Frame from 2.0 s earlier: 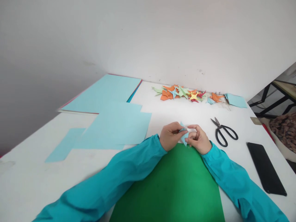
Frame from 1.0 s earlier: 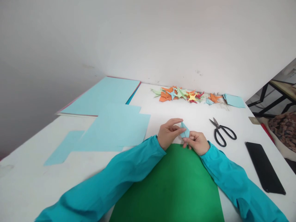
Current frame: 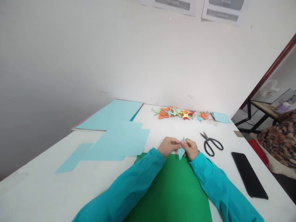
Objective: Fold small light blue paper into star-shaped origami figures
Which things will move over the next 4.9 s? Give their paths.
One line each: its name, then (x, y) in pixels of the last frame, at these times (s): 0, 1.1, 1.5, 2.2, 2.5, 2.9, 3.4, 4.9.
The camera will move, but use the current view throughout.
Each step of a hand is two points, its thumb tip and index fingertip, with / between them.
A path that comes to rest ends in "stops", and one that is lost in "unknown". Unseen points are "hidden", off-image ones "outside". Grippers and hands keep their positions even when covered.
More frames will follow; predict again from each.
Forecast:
left hand: (185, 146)/(182, 145) (186, 150)/(183, 156) (184, 147)/(185, 153) (183, 143)/(181, 149) (184, 146)/(182, 149) (186, 150)/(185, 152) (185, 148)/(186, 155) (186, 152)/(184, 152)
right hand: (181, 141)/(183, 149) (184, 141)/(188, 152) (186, 138)/(188, 151) (181, 142)/(183, 152) (182, 141)/(184, 150) (181, 144)/(182, 151) (184, 140)/(186, 151) (180, 144)/(183, 151)

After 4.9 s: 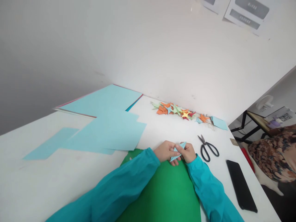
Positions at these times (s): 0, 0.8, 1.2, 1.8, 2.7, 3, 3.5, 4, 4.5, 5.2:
small light blue origami paper: (179, 150) (184, 144) (178, 142) (175, 141) (173, 140) (172, 141) (172, 142) (177, 140) (177, 139) (175, 146)
left hand: (184, 155)/(180, 154) (184, 154)/(179, 153) (180, 144)/(176, 147) (178, 142)/(175, 144) (179, 146)/(176, 144) (178, 145)/(176, 145) (178, 141)/(174, 145) stops
right hand: (177, 146)/(179, 153) (185, 138)/(185, 147) (181, 141)/(180, 152) (174, 148)/(176, 154) (173, 151)/(175, 156) (172, 151)/(175, 157) (171, 153)/(175, 158) (173, 147)/(172, 154) (174, 146)/(171, 153) (174, 147)/(171, 157)

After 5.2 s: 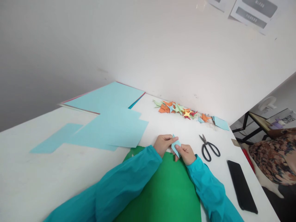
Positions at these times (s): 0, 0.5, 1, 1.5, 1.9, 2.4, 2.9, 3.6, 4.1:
small light blue origami paper: (176, 145) (176, 146) (179, 141) (175, 139) (171, 139) (173, 143) (174, 140) stops
left hand: (178, 138)/(176, 145) (176, 134)/(176, 140) (181, 142)/(176, 144) (177, 139)/(177, 136) (174, 132)/(173, 133) (177, 136)/(176, 136) (178, 137)/(176, 138) (178, 141)/(177, 138) (179, 142)/(177, 138)
right hand: (176, 146)/(172, 156) (177, 144)/(176, 155) (181, 140)/(179, 151) (178, 142)/(177, 150) (179, 142)/(180, 152) (180, 146)/(174, 143) (181, 146)/(175, 142) (182, 146)/(178, 141) (183, 145)/(180, 140)

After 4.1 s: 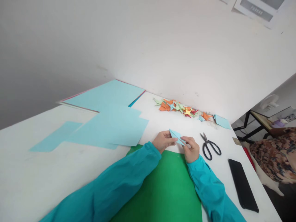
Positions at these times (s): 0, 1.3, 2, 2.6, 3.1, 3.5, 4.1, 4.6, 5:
left hand: (179, 141)/(178, 136) (178, 145)/(179, 134) (179, 139)/(177, 137) (180, 141)/(177, 139) (181, 143)/(178, 140) (181, 145)/(178, 140) (180, 145)/(177, 140) (182, 148)/(179, 140) (181, 143)/(177, 139)
right hand: (184, 143)/(180, 138) (182, 144)/(178, 141) (183, 143)/(178, 141) (180, 142)/(180, 141) (182, 140)/(184, 143) (182, 140)/(182, 144) stops

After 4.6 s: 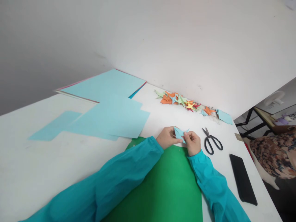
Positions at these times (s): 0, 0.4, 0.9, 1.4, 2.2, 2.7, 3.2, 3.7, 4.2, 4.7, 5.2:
small light blue origami paper: (179, 134) (178, 134) (179, 134) (179, 135) (178, 135) (178, 137) (178, 137) (179, 139) (179, 138) (182, 140) (181, 138)
left hand: (184, 142)/(181, 134) (183, 137)/(179, 133) (182, 137)/(180, 133) (182, 136)/(180, 133) (183, 138)/(180, 132) (183, 138)/(181, 133) (183, 140)/(182, 132) (184, 141)/(182, 135) (184, 138)/(183, 133) (183, 135)/(183, 132) (185, 141)/(183, 130)
right hand: (185, 133)/(185, 138) (183, 134)/(183, 138) (183, 135)/(183, 137) (182, 135)/(183, 137) (182, 136)/(183, 141) (183, 135)/(182, 142) (185, 133)/(183, 142) (184, 134)/(184, 145) (185, 132)/(183, 144) (184, 134)/(183, 145) (187, 132)/(182, 142)

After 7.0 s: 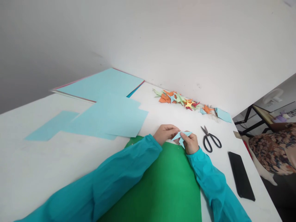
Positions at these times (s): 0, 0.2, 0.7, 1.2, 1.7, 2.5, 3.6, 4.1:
left hand: (180, 131)/(180, 131) (181, 135)/(183, 128) (182, 136)/(184, 136) (182, 134)/(179, 134) (183, 134)/(178, 134) (181, 132)/(179, 134) (182, 134)/(177, 138) (181, 133)/(176, 138)
right hand: (181, 133)/(180, 138) (184, 131)/(183, 137) (184, 132)/(183, 137) (180, 137)/(179, 137) (179, 138)/(178, 138) stops

